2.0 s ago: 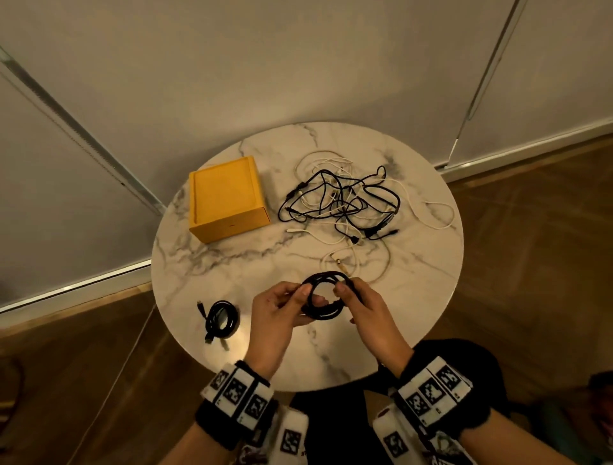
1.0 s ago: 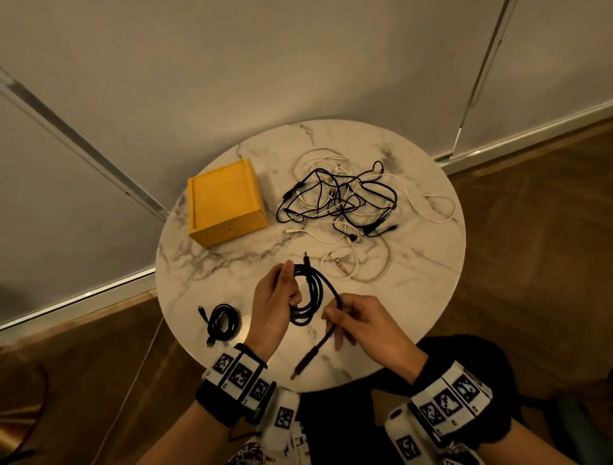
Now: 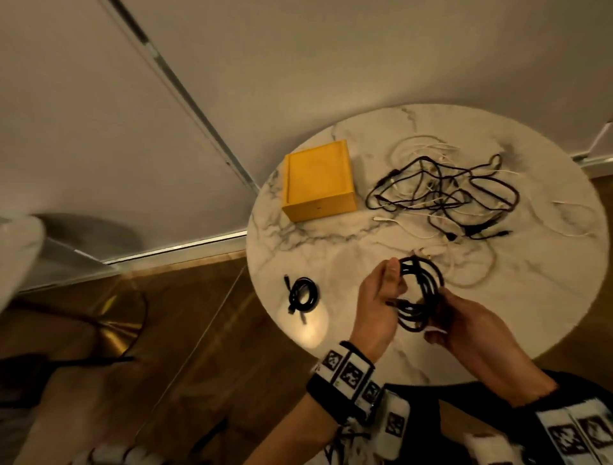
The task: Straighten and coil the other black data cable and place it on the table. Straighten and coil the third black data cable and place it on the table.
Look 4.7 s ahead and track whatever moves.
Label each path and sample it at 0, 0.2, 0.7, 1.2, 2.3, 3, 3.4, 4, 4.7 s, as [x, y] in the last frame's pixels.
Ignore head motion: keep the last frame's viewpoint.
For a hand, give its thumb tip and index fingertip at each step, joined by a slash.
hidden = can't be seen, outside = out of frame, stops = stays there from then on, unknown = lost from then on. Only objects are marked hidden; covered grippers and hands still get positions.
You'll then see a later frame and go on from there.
black data cable: [419, 292] [395, 285] [400, 286] [385, 299] [303, 282] [300, 285] [305, 291] stops
thick black HDMI cable: [458, 192] [458, 192] [458, 192] [458, 192] [458, 192] [458, 192] [458, 192] [458, 192] [439, 187]
left hand: [395, 260]/[409, 281] [369, 252]/[379, 274] [380, 274]/[388, 267] [371, 290]/[378, 270] [303, 286]/[300, 262] [298, 286]/[302, 267] [301, 288]/[300, 257] [411, 326]/[412, 331] [407, 328]/[417, 326]
right hand: [431, 286]/[416, 301] [416, 276]/[387, 298] [406, 284]/[388, 298] [395, 287]/[397, 302] [403, 318]/[400, 323] [407, 319]/[401, 324] [405, 319]/[400, 323] [456, 320]/[447, 320] [488, 172]/[486, 176]

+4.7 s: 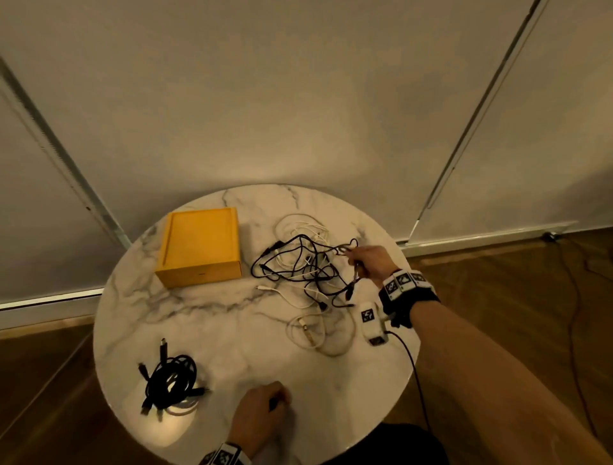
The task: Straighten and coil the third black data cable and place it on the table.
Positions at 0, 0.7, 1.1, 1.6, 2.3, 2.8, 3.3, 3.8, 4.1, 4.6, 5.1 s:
thick black HDMI cable: [316, 263] [382, 115] [381, 110] [394, 158] [363, 153] [378, 188] [379, 186] [368, 250] [349, 276] [327, 371] [322, 354]
left hand: [285, 408]/[295, 403] [278, 322]/[289, 315] [363, 229]/[355, 199] [332, 124]/[344, 133] [321, 80]/[347, 74] [341, 160]/[335, 174] [330, 234]/[317, 236] [290, 181]/[287, 190] [325, 191]/[326, 210] [276, 357]/[283, 385] [279, 393]/[279, 424]
right hand: [350, 256]/[349, 260] outside outside [455, 179]/[448, 187] [422, 232]/[421, 223] [410, 251]/[410, 235] [423, 172]/[406, 197] [444, 238]/[429, 256] [387, 271]/[386, 275] [289, 363]/[302, 365] [289, 369]/[297, 368]

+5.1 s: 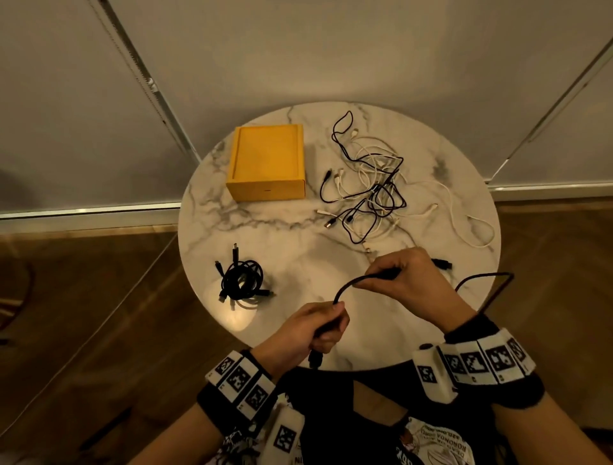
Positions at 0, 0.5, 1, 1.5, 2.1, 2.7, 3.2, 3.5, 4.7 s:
thick black HDMI cable: [388, 275] [359, 285] [345, 313] [368, 297] [324, 293] [308, 317] [317, 337] [351, 336] [315, 311]
left hand: [343, 301]/[342, 327] [308, 227]/[336, 239] [353, 262]/[372, 238] [369, 301]/[388, 335] [298, 233]/[334, 234] [304, 256]/[334, 236] [321, 294]/[337, 273] [357, 309]/[371, 363] [343, 288]/[357, 281]
right hand: [355, 283]/[362, 283] [336, 274]/[342, 308] [329, 342]/[345, 339] [360, 288]/[377, 294] [314, 328]/[315, 342] [296, 356]/[295, 366] [331, 361]/[319, 355] [363, 336]/[364, 317] [309, 370]/[308, 363]

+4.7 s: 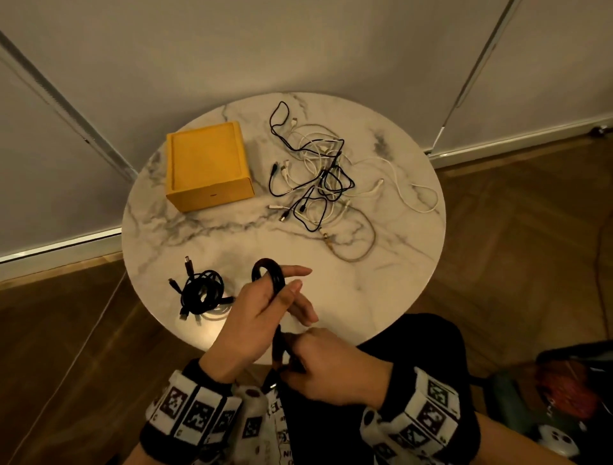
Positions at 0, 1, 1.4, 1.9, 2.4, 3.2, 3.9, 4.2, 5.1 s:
thick black HDMI cable: [275, 307] [256, 312] [259, 327] [284, 319] [290, 350] [277, 348] [288, 338] [280, 347] [300, 324]
left hand: [296, 278]/[310, 268] [245, 281]/[263, 323] [240, 299]/[252, 337] [255, 298]/[280, 315] [286, 329]/[284, 337] [254, 314]/[257, 346] [259, 312]/[259, 335] [256, 311]/[266, 339] [278, 308]/[284, 304]
right hand: [280, 367]/[279, 360] [281, 321]/[263, 329] [290, 326]/[272, 323] [298, 316]/[300, 334] [304, 336]/[309, 348] [320, 309]/[324, 316] [314, 310]/[298, 339] [298, 327]/[274, 360] [317, 326]/[307, 330]

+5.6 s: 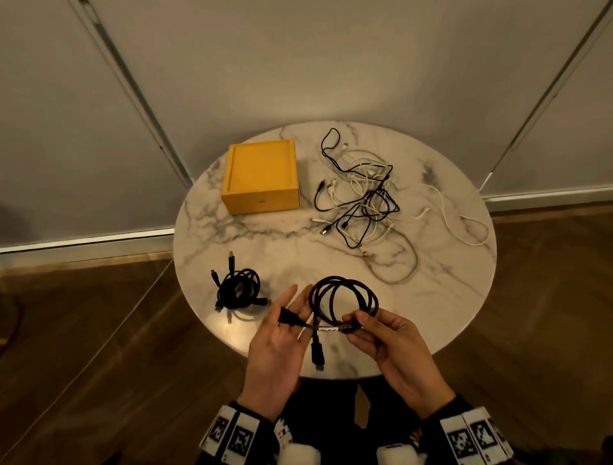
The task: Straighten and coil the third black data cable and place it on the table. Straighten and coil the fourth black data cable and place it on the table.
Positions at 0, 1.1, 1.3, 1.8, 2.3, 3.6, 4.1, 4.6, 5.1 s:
thick black HDMI cable: [343, 303] [341, 356] [346, 344] [347, 346] [325, 344] [265, 309] stops
thin black USB cable: [353, 225] [353, 225] [353, 225] [353, 225] [353, 225] [353, 225] [353, 225] [365, 159] [374, 335]
left hand: [283, 301]/[299, 287] [334, 336]/[329, 323] [309, 320]/[319, 324] [319, 350]/[323, 344] [318, 344]/[311, 346] [286, 348]/[296, 343] [335, 259]/[338, 241] [354, 130]/[362, 124] [341, 318]/[351, 309]
right hand: [365, 321]/[351, 315] [344, 337]/[341, 341] [355, 324]/[351, 328] [358, 324]/[349, 324] [338, 329]/[335, 324] [359, 346]/[356, 347] [362, 300]/[364, 331] [357, 304]/[365, 327] [380, 289]/[376, 282]

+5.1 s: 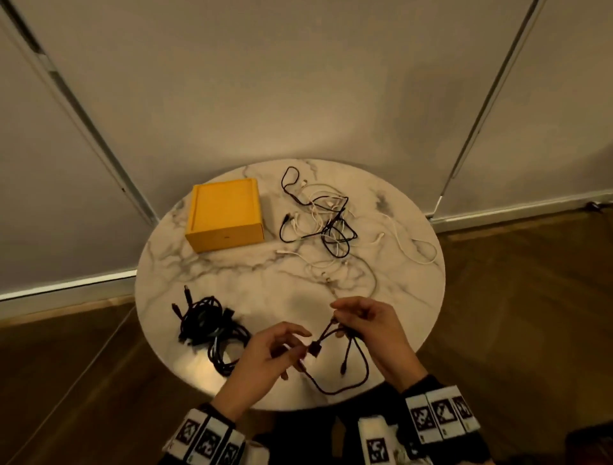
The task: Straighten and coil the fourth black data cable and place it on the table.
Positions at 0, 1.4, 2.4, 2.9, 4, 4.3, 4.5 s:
thin black USB cable: [338, 360] [270, 370] [302, 391] [274, 372] [288, 391] [283, 392] [289, 391]
left hand: [303, 345]/[311, 335] [270, 344]/[281, 328] [296, 385]/[323, 389] [275, 345]/[288, 333] [289, 366]/[287, 386] [281, 365]/[281, 385] [284, 364]/[284, 388]
right hand: [337, 313]/[332, 306] [274, 405]/[281, 422] [315, 358]/[322, 364] [268, 420]/[256, 410] [289, 389]/[293, 398] [295, 394]/[292, 393] [299, 388]/[294, 383]

